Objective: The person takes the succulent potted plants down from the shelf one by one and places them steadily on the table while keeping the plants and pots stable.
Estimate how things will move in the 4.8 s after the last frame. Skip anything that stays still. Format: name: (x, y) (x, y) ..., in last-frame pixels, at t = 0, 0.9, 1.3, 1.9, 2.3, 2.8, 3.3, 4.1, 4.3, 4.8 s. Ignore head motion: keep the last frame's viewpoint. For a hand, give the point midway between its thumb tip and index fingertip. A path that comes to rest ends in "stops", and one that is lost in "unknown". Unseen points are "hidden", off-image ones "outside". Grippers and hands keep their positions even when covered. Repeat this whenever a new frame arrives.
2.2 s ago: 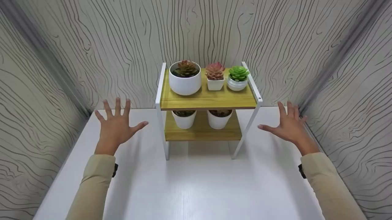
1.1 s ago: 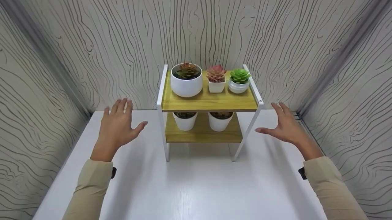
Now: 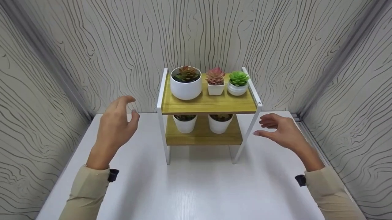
left hand: (139, 110) (160, 95) (171, 94) (179, 88) (179, 84) (187, 84) (190, 84) (193, 86) (191, 85) (194, 88)
right hand: (263, 132) (259, 134) (256, 134) stops

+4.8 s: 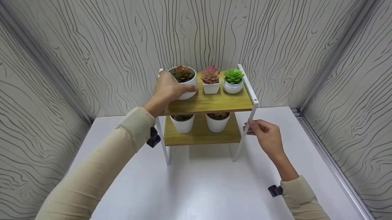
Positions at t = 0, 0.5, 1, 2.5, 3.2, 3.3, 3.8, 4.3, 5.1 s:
red-green succulent in large round white pot: (183, 82) (183, 82) (182, 80) (180, 88) (178, 89) (178, 90) (174, 90) (180, 92) (182, 103)
left hand: (189, 87) (190, 88) (188, 84) (188, 93) (185, 94) (185, 95) (181, 95) (186, 96) (187, 105)

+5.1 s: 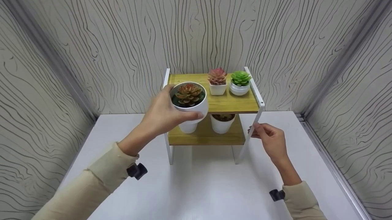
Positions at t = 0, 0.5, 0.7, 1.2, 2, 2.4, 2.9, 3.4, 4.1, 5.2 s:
red-green succulent in large round white pot: (190, 102) (190, 107) (191, 109) (192, 114) (188, 126) (183, 133) (183, 143) (180, 146) (174, 155) (162, 158)
left hand: (195, 105) (196, 110) (196, 111) (197, 117) (195, 130) (190, 136) (190, 146) (187, 150) (180, 159) (169, 163)

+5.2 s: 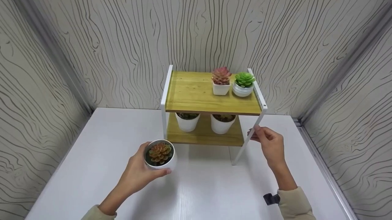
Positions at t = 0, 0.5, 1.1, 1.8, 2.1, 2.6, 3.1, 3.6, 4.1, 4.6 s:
red-green succulent in large round white pot: (160, 156) (154, 156) (148, 153) (143, 146) (145, 143) (145, 141) stops
left hand: (167, 161) (160, 160) (153, 157) (147, 150) (150, 148) (151, 145) stops

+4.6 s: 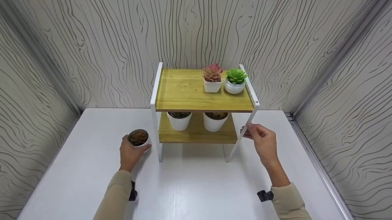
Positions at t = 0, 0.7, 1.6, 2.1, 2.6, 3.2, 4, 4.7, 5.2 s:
left hand: (145, 145) (145, 145) (143, 146) (140, 146) (135, 146) (134, 137) (140, 132) (145, 131) (149, 129)

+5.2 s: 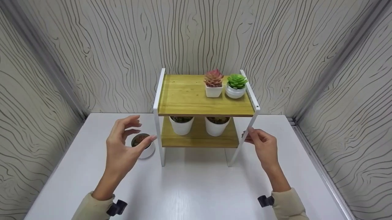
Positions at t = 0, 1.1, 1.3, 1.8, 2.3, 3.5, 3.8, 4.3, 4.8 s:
left hand: (151, 133) (168, 127) (171, 125) (179, 120) (188, 116) (199, 102) (206, 101) (212, 93) (214, 89)

